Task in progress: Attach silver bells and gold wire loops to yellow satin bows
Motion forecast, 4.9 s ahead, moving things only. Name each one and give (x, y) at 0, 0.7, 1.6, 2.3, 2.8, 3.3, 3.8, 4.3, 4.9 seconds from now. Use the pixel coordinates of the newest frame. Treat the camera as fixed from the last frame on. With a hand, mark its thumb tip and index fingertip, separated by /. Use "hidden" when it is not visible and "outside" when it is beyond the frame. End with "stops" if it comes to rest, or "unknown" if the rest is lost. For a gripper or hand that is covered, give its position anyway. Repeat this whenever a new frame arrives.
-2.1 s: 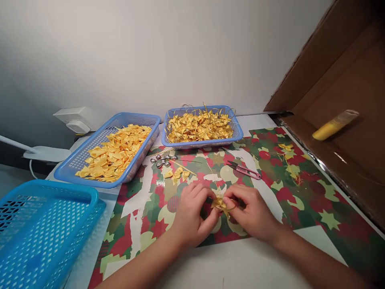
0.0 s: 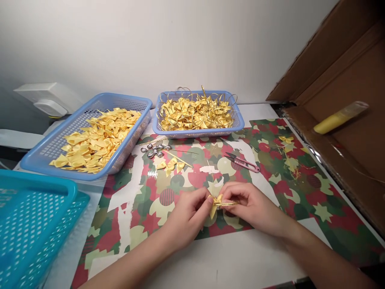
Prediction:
yellow satin bow with silver bell and gold wire loop: (217, 203) (220, 199) (218, 198) (218, 199) (216, 199) (217, 196) (217, 195) (215, 199) (216, 200)
left hand: (214, 196)/(207, 215) (210, 201)/(217, 201) (211, 201)/(218, 201) (211, 202)/(220, 202) (215, 197)/(212, 206) (218, 202)/(217, 202) (214, 198)/(213, 205) (214, 209)/(213, 213) (212, 206)/(211, 211)
right hand: (219, 203)/(227, 213) (219, 199)/(222, 210) (220, 200)/(220, 211) (221, 201)/(223, 209) (221, 199)/(223, 209) (222, 197)/(223, 206) (224, 199)/(230, 207) (219, 200)/(218, 208) (222, 198)/(226, 211)

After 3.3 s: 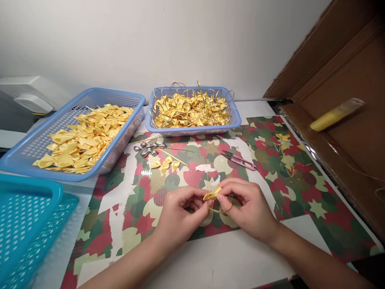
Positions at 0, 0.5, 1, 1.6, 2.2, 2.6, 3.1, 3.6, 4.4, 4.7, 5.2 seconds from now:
yellow satin bow with silver bell and gold wire loop: (213, 196) (213, 194) (211, 199) (211, 199) (210, 191) (210, 198) (203, 187) (202, 197) (208, 193) (200, 188) (203, 190)
left hand: (213, 202)/(213, 202) (210, 198)/(209, 204) (210, 208)/(209, 213) (208, 205)/(207, 211) (200, 191)/(203, 196) (206, 199)/(203, 207) (205, 185)/(197, 190) (203, 196)/(191, 200) (207, 194)/(198, 201) (199, 189)/(193, 194) (202, 190)/(197, 196)
right hand: (218, 196)/(219, 206) (220, 198)/(226, 207) (215, 200)/(214, 208) (218, 198)/(222, 211) (241, 194)/(240, 209) (240, 199)/(237, 212) (240, 208)/(236, 222) (220, 194)/(220, 207) (225, 180)/(221, 183) (217, 200)/(211, 204) (220, 198)/(216, 206)

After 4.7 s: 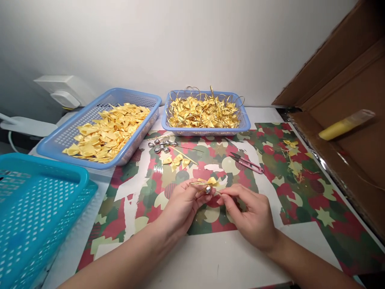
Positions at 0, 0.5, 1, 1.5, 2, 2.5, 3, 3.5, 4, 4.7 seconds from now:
yellow satin bow with silver bell and gold wire loop: (210, 184) (213, 186) (214, 190) (215, 190) (215, 193) stops
left hand: (210, 185)/(204, 189) (213, 186)/(207, 191) (217, 187)/(206, 194) (216, 188)/(207, 197) (219, 190)/(206, 197) (218, 192)/(208, 198) (219, 191)/(208, 197) (219, 193)/(208, 199) stops
right hand: (227, 196)/(221, 200) (229, 195)/(225, 201) (230, 197)/(225, 204) (230, 200)/(224, 203) (230, 198)/(226, 204) (232, 198)/(227, 204) (232, 197)/(226, 205) (230, 199)/(227, 208) (227, 200)/(224, 210) (233, 198)/(225, 202)

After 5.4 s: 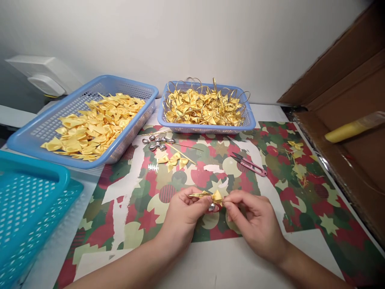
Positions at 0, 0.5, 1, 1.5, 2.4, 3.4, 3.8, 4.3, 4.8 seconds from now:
left hand: (219, 196)/(209, 201) (220, 197)/(208, 204) (217, 194)/(206, 200) (219, 198)/(215, 205) (216, 191)/(207, 197) (220, 196)/(216, 195) (220, 202)/(217, 196) (216, 194)/(213, 191) (218, 196)/(209, 195)
right hand: (227, 203)/(225, 213) (222, 203)/(220, 214) (220, 202)/(218, 206) (226, 209)/(223, 208) (276, 221)/(276, 225) (245, 216)/(243, 228) (242, 215)/(235, 215) (227, 200)/(222, 203) (230, 200)/(226, 208)

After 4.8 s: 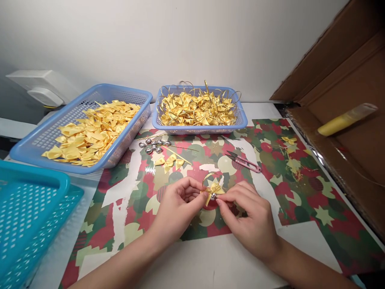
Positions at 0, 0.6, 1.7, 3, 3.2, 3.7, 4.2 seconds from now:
left hand: (212, 193)/(204, 193) (211, 192)/(205, 194) (212, 190)/(204, 190) (210, 191)/(198, 191) (211, 191)/(199, 191) (214, 191)/(193, 194) (208, 189)/(192, 190)
right hand: (223, 197)/(220, 204) (225, 197)/(222, 208) (224, 196)/(223, 207) (222, 196)/(221, 206) (222, 195)/(221, 206) (220, 194)/(219, 206) (222, 194)/(215, 195)

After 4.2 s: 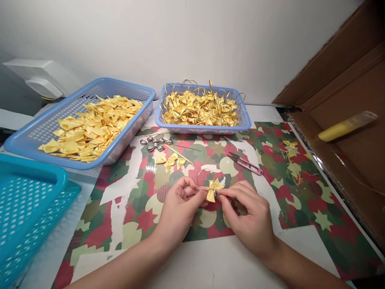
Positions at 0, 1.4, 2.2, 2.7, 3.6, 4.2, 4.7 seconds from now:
left hand: (211, 190)/(194, 190) (211, 195)/(207, 194) (213, 186)/(208, 196) (214, 187)/(211, 195) (214, 187)/(209, 194) (213, 189)/(211, 198) (213, 193)/(213, 198)
right hand: (225, 195)/(218, 196) (224, 198)/(221, 206) (225, 198)/(224, 208) (226, 199)/(225, 210) (227, 198)/(225, 210) (226, 199)/(224, 209) (224, 199)/(223, 208)

